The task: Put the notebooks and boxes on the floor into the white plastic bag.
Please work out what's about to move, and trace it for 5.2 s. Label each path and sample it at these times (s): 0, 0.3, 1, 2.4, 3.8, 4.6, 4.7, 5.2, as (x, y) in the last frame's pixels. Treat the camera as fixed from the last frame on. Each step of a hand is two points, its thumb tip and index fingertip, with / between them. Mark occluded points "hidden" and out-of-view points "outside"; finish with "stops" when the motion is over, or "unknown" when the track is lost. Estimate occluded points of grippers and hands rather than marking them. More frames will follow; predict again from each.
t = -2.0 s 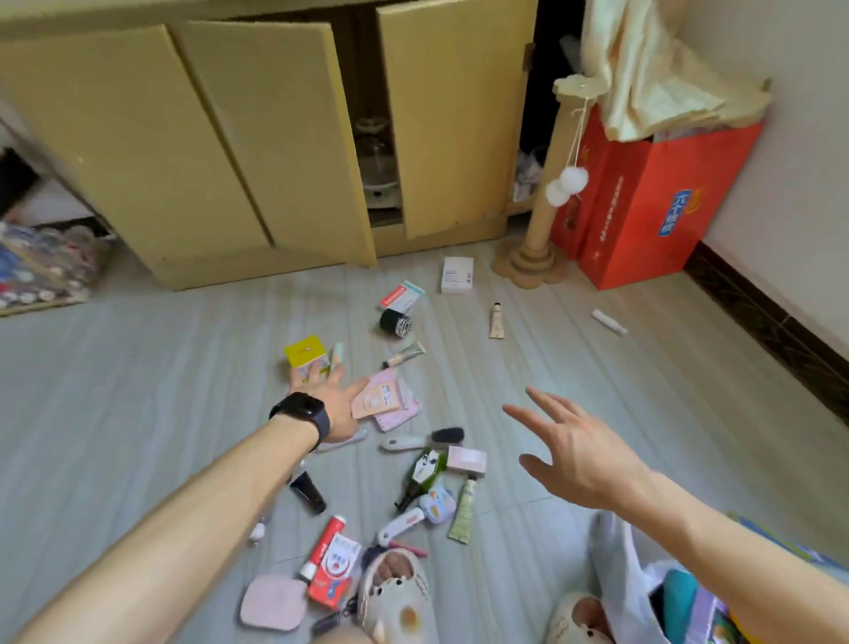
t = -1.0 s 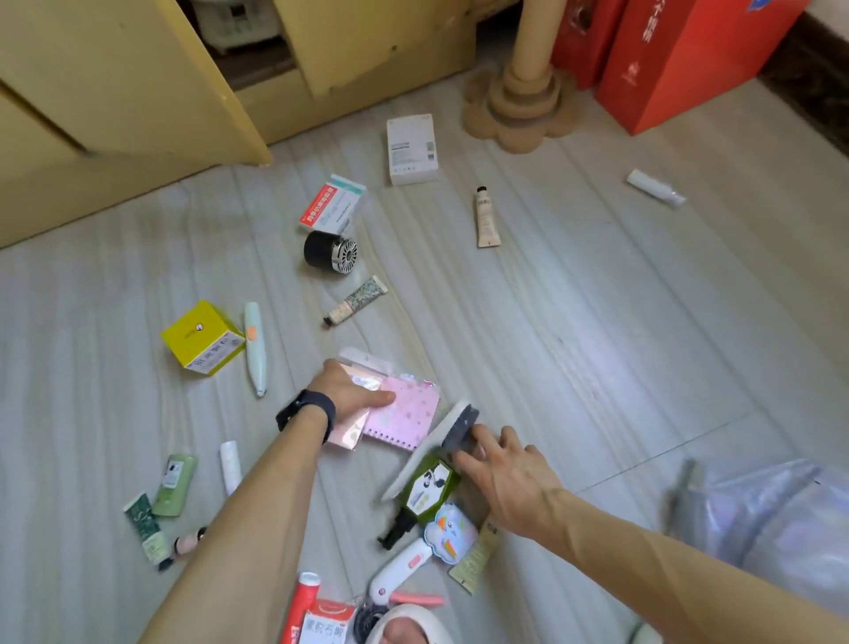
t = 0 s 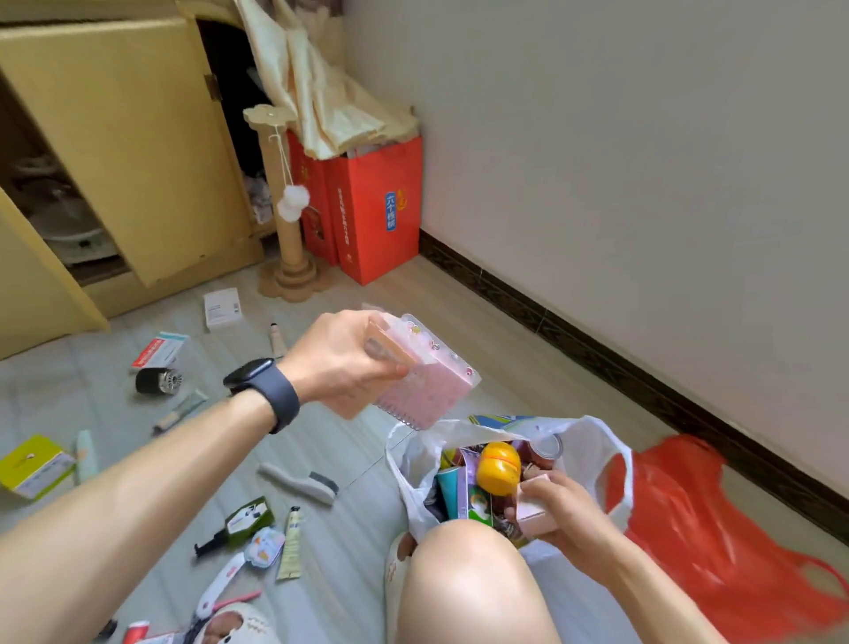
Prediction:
pink spiral notebook: (431, 377) (502, 426) (524, 447) (569, 551) (569, 551) (517, 603) (528, 622) (550, 496)
flat peach packet: (375, 368) (451, 406) (471, 419) (513, 447) (464, 471) stops
small pale pink box: (535, 510) (560, 492) hidden hidden (566, 469) stops
white plastic bag: (511, 485) (511, 485) (511, 485) (511, 485) (491, 491) stops
left hand: (410, 370)/(401, 355) (479, 415)/(470, 399) (503, 429)/(504, 362) (519, 420)/(509, 411) (448, 429)/(447, 427) (451, 414)/(448, 403) (456, 412)/(456, 404) (475, 410)/(473, 404)
right hand: (520, 493)/(517, 484) (547, 478)/(551, 465) (543, 449)/(547, 423) (509, 436)/(503, 428) (540, 512)/(534, 509) outside/(536, 581) outside/(540, 603) (535, 541)/(524, 476)

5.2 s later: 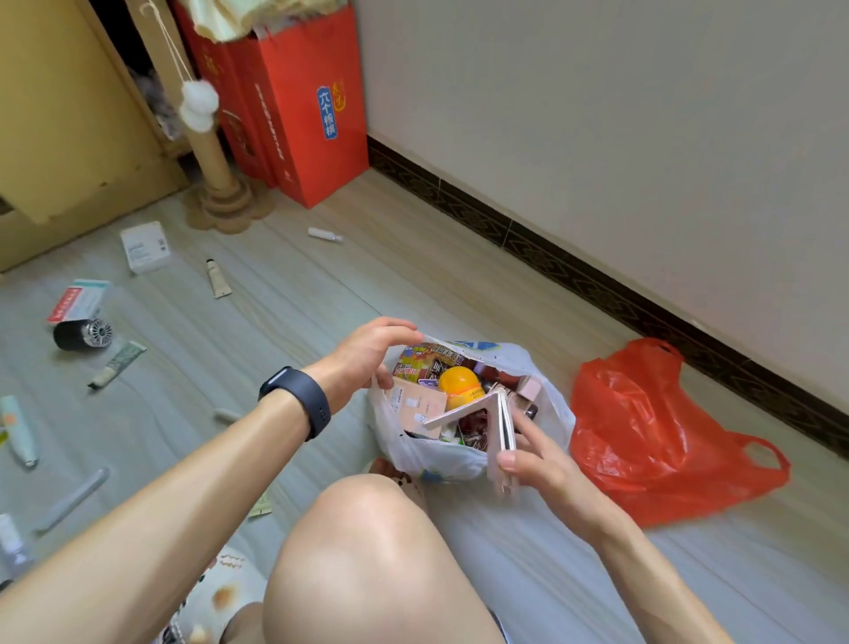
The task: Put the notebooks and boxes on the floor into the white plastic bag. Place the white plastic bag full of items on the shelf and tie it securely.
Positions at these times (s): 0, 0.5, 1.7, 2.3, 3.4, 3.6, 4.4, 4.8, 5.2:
pink spiral notebook: (495, 430) (402, 364) hidden hidden hidden hidden hidden hidden hidden
white plastic bag: (464, 409) (469, 405) (398, 372) (214, 330) hidden hidden hidden hidden hidden
left hand: (423, 337)/(424, 329) (415, 325)/(419, 318) (340, 239)/(353, 258) (181, 284)/(194, 276) unknown
right hand: (492, 466)/(482, 399) (371, 368)/(427, 347) (462, 304)/(460, 295) (246, 267)/(225, 275) unknown

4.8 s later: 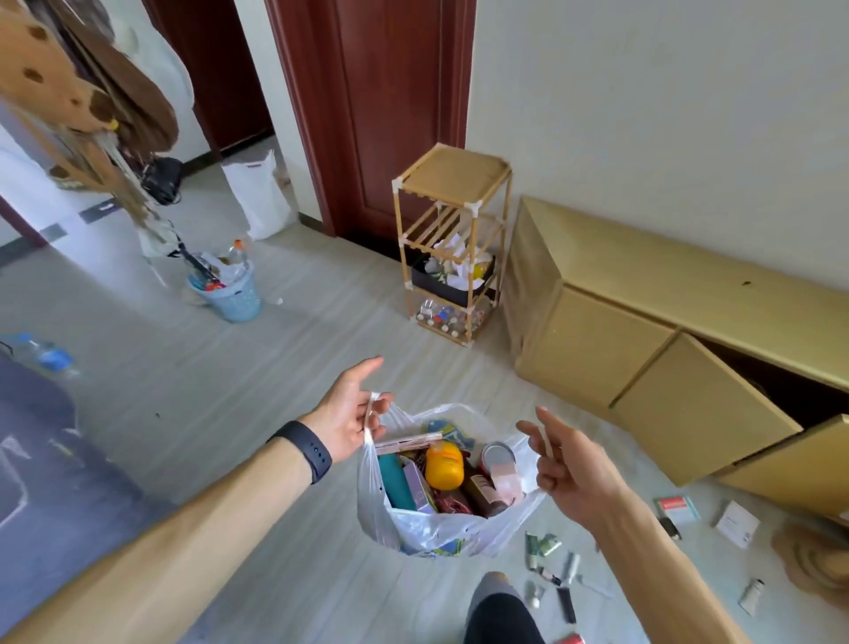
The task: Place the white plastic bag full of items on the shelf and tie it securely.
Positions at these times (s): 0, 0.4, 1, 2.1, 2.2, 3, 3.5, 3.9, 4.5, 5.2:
white plastic bag: (444, 482) (428, 343) (423, 175) (436, 101) (435, 106) (441, 112) (440, 133) (446, 137) (441, 145) (442, 151)
left hand: (383, 359)/(397, 400) (379, 226)/(392, 275) (397, 90)/(407, 131) (429, 49)/(422, 57) (422, 55)/(423, 60) (436, 50)/(443, 49) (420, 103)/(415, 93) (434, 119)/(442, 125) (436, 123)/(445, 113) (441, 131)/(447, 130)
right hand: (534, 411)/(515, 428) (477, 267)/(467, 283) (467, 120)/(461, 130) (483, 57)/(481, 61) (488, 66)/(486, 68) (467, 91)/(470, 102) (486, 104)/(481, 121) (490, 94)/(477, 107) (442, 122)/(447, 127) (455, 118)/(458, 127)

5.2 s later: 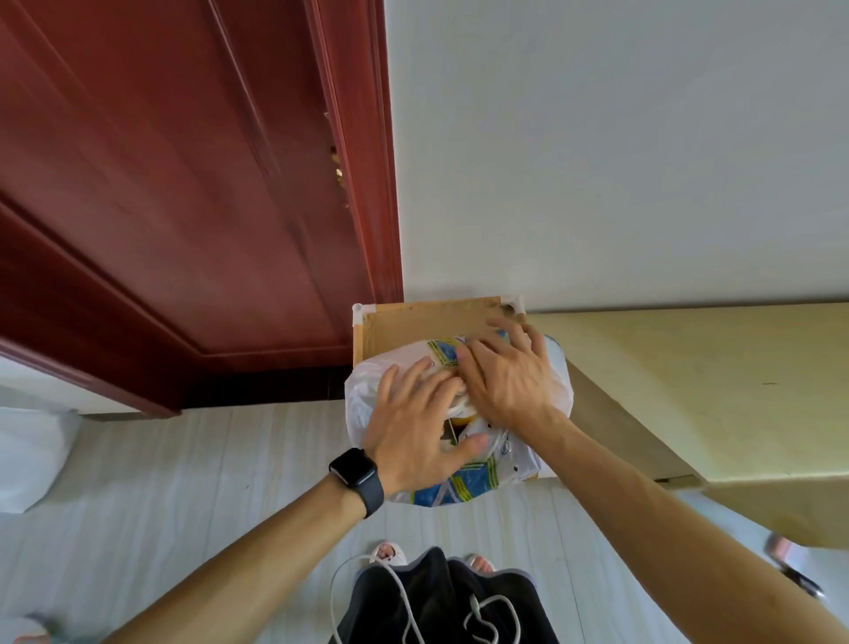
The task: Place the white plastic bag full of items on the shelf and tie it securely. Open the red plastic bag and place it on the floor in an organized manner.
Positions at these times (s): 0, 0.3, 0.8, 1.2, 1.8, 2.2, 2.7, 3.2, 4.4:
white plastic bag: (458, 418) (454, 412) (451, 393) (449, 415) (455, 410) (461, 422) (461, 422) (461, 422) hidden
left hand: (480, 431)/(458, 384) (463, 421)/(448, 394) (449, 375)/(443, 356) (450, 389)/(439, 346) (453, 377)/(450, 340) (458, 381)/(446, 335) (552, 283)/(539, 233) outside unknown
right hand: (465, 350)/(469, 354) (469, 395)/(466, 371) (478, 373)/(489, 339) (480, 386)/(479, 372) (513, 374)/(508, 345) (550, 384)/(542, 344) (757, 378)/(762, 319) outside unknown

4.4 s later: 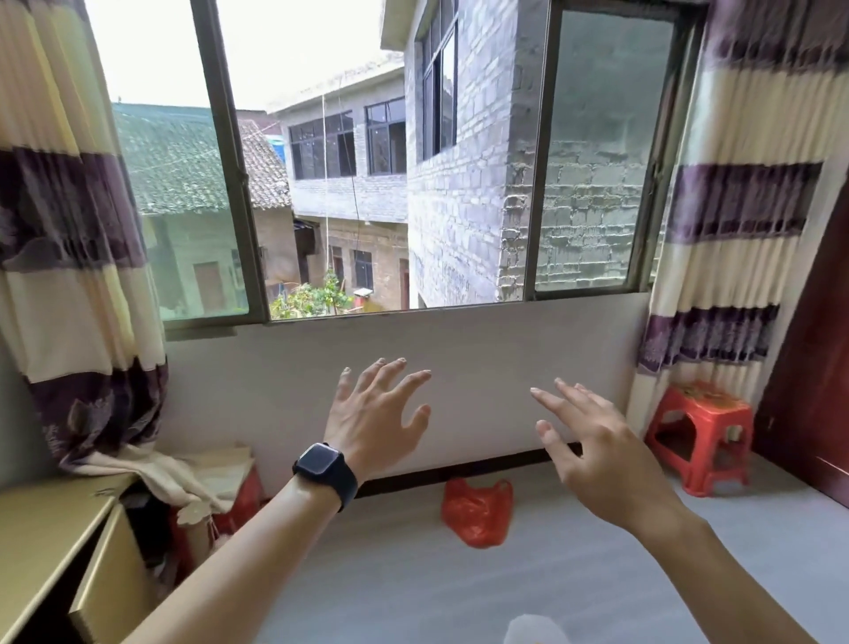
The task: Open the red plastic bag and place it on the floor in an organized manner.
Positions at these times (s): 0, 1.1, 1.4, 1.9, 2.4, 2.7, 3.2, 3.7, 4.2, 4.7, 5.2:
red plastic bag: (478, 511) (478, 511) (478, 511) (478, 511) (478, 511) (478, 511) (478, 519) (419, 486) (416, 512) (407, 549) (404, 536)
left hand: (429, 402)/(428, 363) (424, 343)/(419, 333) (422, 362)/(419, 359) (438, 419)/(432, 423) (457, 464)/(450, 468) (461, 479)/(453, 477) (459, 501)/(458, 488) (400, 485)/(396, 481) (363, 500)/(356, 490) (388, 509)/(391, 501) (368, 543)/(363, 537)
right hand: (542, 427)/(531, 389) (476, 333)/(470, 324) (470, 357)/(466, 352) (491, 417)/(489, 421) (499, 462)/(498, 465) (495, 484)/(500, 483) (489, 490)/(494, 492) (438, 467)/(432, 459) (431, 470)/(421, 464) (406, 534)/(392, 539) (426, 528)/(410, 518)

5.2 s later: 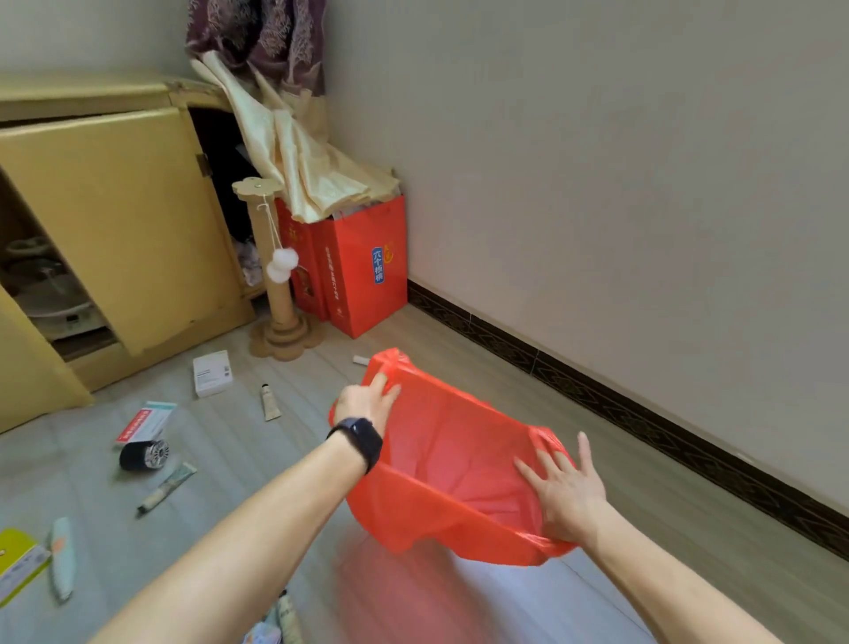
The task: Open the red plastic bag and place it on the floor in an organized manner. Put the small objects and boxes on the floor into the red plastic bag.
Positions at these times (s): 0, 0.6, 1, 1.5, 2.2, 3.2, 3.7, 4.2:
red plastic bag: (454, 467) (449, 536) (440, 608) (457, 584) (464, 601) (464, 590) (429, 548) (429, 548)
left hand: (373, 405)/(386, 389) (362, 511)/(392, 457) (372, 571)/(384, 529) (357, 483)/(351, 474) (420, 579)/(418, 562) (387, 511)/(386, 496) outside outside
right hand: (532, 505)/(517, 450) (528, 531)/(508, 484) (504, 542)/(496, 519) (417, 588)/(415, 575) (446, 620)/(427, 586) (432, 545)/(398, 523) (171, 587)/(134, 542) outside/(221, 623)

